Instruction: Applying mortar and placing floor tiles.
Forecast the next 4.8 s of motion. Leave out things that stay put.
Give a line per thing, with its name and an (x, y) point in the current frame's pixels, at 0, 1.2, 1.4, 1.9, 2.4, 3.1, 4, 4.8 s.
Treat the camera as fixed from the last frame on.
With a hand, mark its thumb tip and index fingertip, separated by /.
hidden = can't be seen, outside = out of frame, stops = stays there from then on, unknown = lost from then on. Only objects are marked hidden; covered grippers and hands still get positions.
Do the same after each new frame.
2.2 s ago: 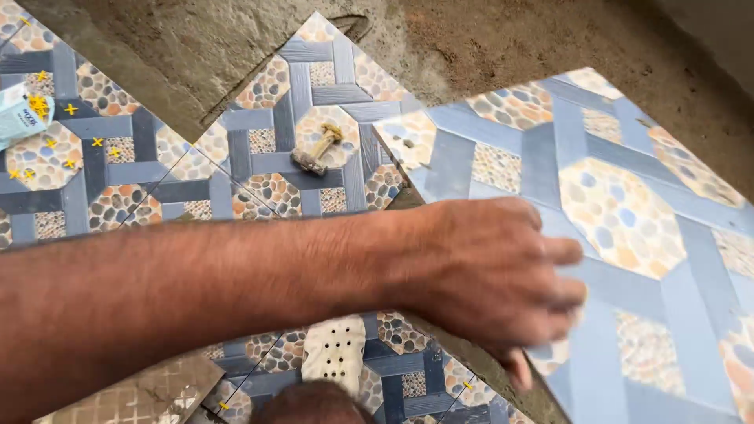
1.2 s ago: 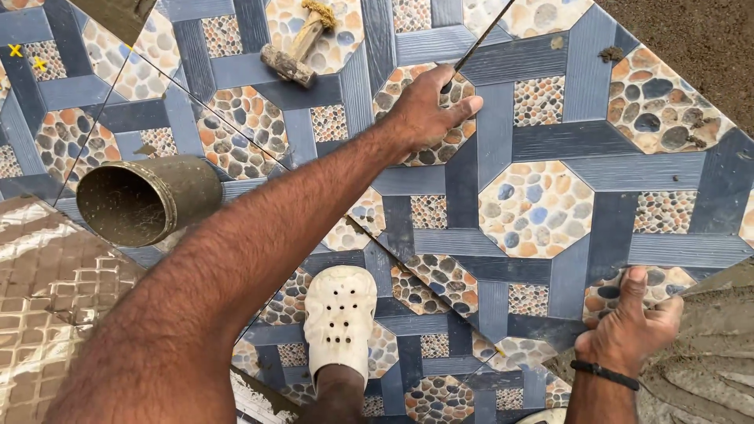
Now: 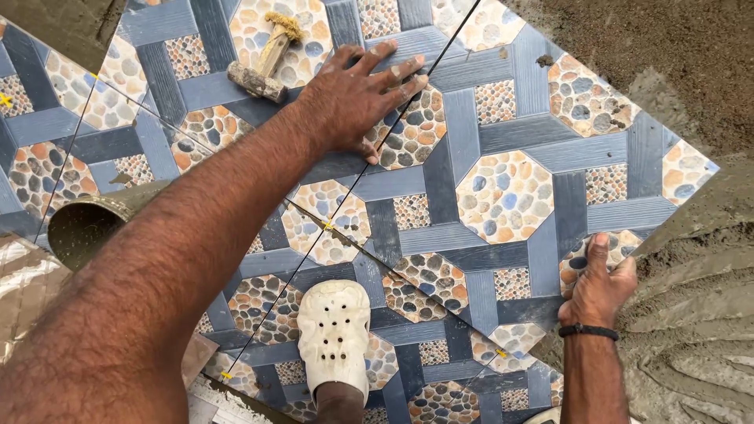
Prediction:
blue pebble-pattern floor tile: (504, 197) (482, 181) (485, 181) (475, 187) stops
small wooden-handled hammer: (266, 59) (266, 59) (266, 59) hidden hidden hidden hidden (183, 35)
yellow cross tile spacer: (501, 353) (501, 353) (501, 353) (501, 353) (539, 330) (518, 331) (520, 327) hidden
left hand: (370, 169)/(423, 79) (357, 148)/(425, 77) (361, 148)/(426, 75) (357, 143)/(423, 55) (348, 150)/(415, 65) (343, 144)/(412, 54) (355, 140)/(428, 53) (242, 95)/(174, 37)
right hand: (602, 230)/(602, 250) (549, 230)/(562, 268) (548, 234)/(567, 270) (526, 301)/(528, 309) (516, 330)/(517, 330) (498, 326)/(496, 328) (503, 325)/(503, 326) (471, 242)/(490, 225)

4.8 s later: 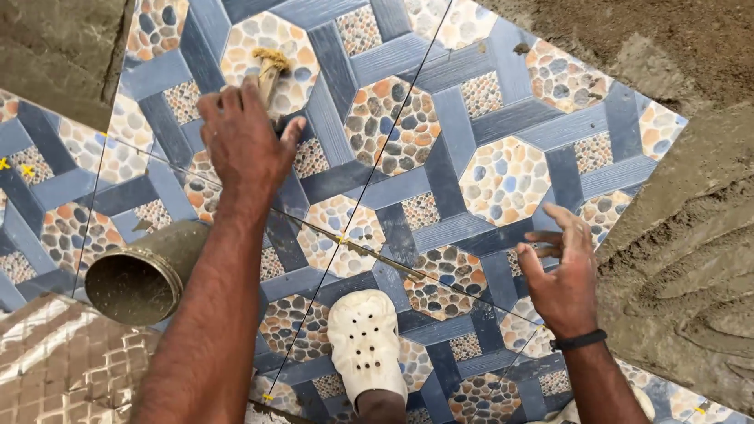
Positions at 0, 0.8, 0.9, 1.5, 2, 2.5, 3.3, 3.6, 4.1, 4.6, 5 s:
small wooden-handled hammer: (266, 82) (620, 195) (619, 198) (592, 208) (573, 262) (585, 274) (576, 228) (615, 205) (650, 134) (598, 102) (664, 177)
left hand: (303, 126)/(247, 83) (468, 182)/(458, 133) (441, 184)/(457, 101) (400, 207)/(454, 117) (395, 202)/(452, 109) (388, 204)/(442, 109) (389, 195)/(448, 104) (394, 191)/(451, 98) (395, 192)/(451, 100) (396, 189)/(452, 96) (392, 191)/(441, 100)
right hand: (528, 244)/(546, 226) (642, 170)/(647, 166) (636, 173)/(646, 174) (596, 199)/(598, 193) (590, 248)/(594, 241) (583, 267)/(590, 260) (590, 207)/(597, 200) (636, 182)/(640, 174) (655, 117)/(662, 105) (611, 77)/(618, 66) (685, 151)/(696, 147)

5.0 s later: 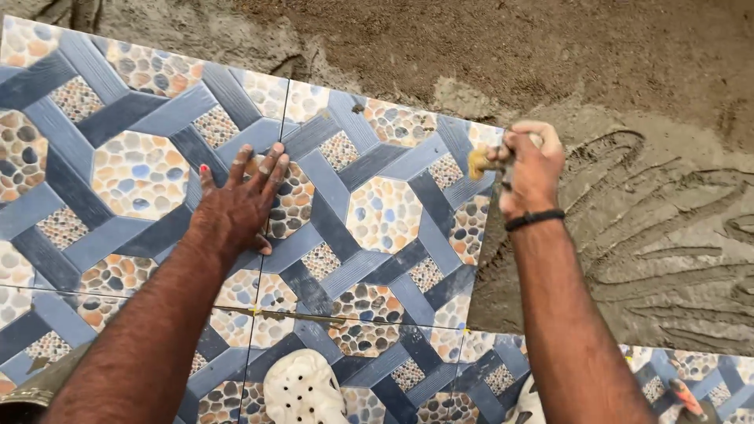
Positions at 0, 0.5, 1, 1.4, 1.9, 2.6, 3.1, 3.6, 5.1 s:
small wooden-handled hammer: (497, 159) (464, 217) (461, 238) (396, 231) (341, 222) (389, 143) (421, 155) (390, 158) (467, 201)
left hand: (265, 255)/(280, 155) (265, 243)/(283, 144) (260, 240)/(278, 142) (266, 241)/(284, 140) (261, 241)/(278, 138) (259, 237)/(277, 129) (261, 233)/(276, 125) (253, 237)/(268, 128) outside
right hand: (498, 136)/(503, 130) (466, 198)/(470, 193) (462, 226)/(464, 216) (385, 223)/(385, 219) (329, 224)/(329, 218) (380, 128)/(381, 120) (416, 142)/(418, 132) (389, 149)/(388, 139) (472, 180)/(477, 172)

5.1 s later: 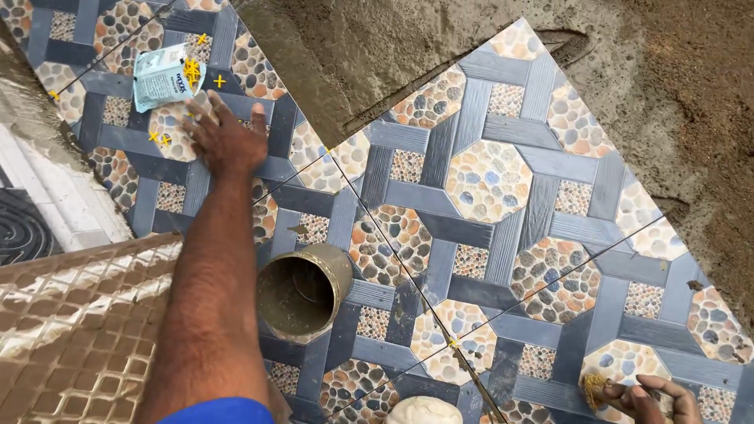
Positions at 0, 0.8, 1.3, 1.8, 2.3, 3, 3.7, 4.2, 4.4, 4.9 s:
small wooden-handled hammer: (615, 395) (602, 380) (623, 405) (635, 407) (635, 423) (646, 422) outside (747, 418) outside (680, 400)
yellow cross tile spacer: hidden hidden hidden (613, 309) hidden hidden (710, 217) stops
left hand: (258, 108)/(206, 92) (317, 154)/(261, 155) (559, 318)/(566, 281) (581, 311)/(587, 284) (589, 306)/(591, 292) (646, 214)/(660, 209) (605, 260)/(622, 162) (591, 265)/(622, 162) (589, 260)/(618, 165) (569, 263)/(628, 163)
right hand: (641, 386)/(648, 382) (618, 367)/(616, 357) (620, 390)/(622, 381) (618, 389)/(620, 380) (613, 406)/(613, 396) (620, 400)/(620, 393) outside (707, 382)/(708, 375) (708, 377)/(708, 372) (637, 374)/(638, 369)

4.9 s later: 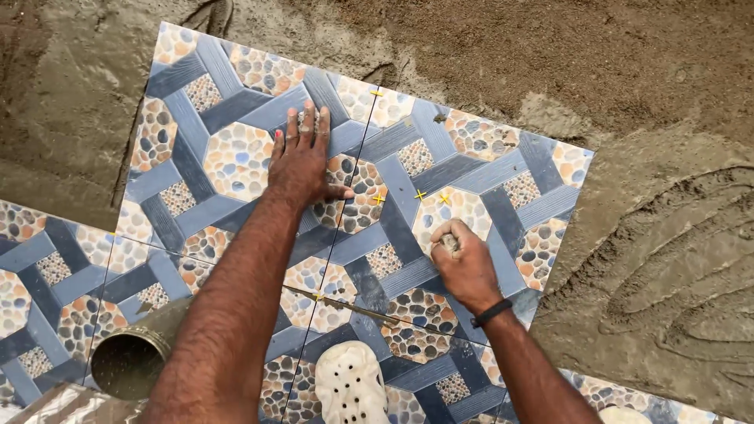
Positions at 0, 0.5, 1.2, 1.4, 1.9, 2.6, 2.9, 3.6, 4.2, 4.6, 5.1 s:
blue pebble-pattern floor tile: (77, 408) (77, 408) outside outside outside outside outside (660, 294) (633, 282) (628, 277) (613, 276)
small wooden-handled hammer: (449, 243) (446, 235) (506, 254) stops
left hand: (354, 202)/(323, 108) (330, 195)/(308, 117) outside outside outside outside outside (581, 234)/(566, 240) (563, 232)/(548, 239) (560, 237)/(527, 236) (543, 268)/(558, 207)
right hand: (440, 242)/(438, 238) (437, 241)/(439, 229) (544, 205)/(562, 185) (570, 208)/(591, 188) (699, 195)/(707, 184) outside outside outside (729, 289)/(725, 301) (717, 278)/(717, 297) (712, 278)/(710, 295)

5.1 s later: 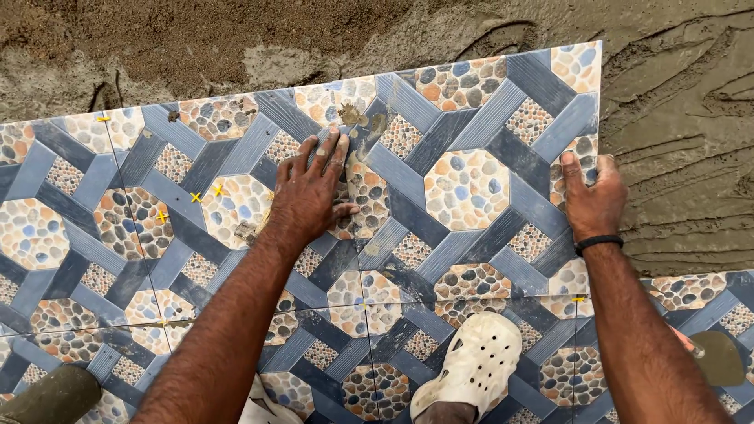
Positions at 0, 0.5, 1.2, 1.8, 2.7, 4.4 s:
yellow cross tile spacer: (580, 299) (580, 299) (580, 299) (580, 299) (580, 299) (514, 281)
left hand: (359, 215)/(343, 141) (354, 220)/(344, 143) (351, 215)/(344, 139) (222, 210)/(208, 199) (321, 97)/(325, 88) unknown
right hand: (563, 154)/(579, 172) (561, 157)/(601, 162) (552, 163)/(590, 180) (526, 223)/(544, 239) (421, 276)/(434, 268) (583, 279)/(578, 276)

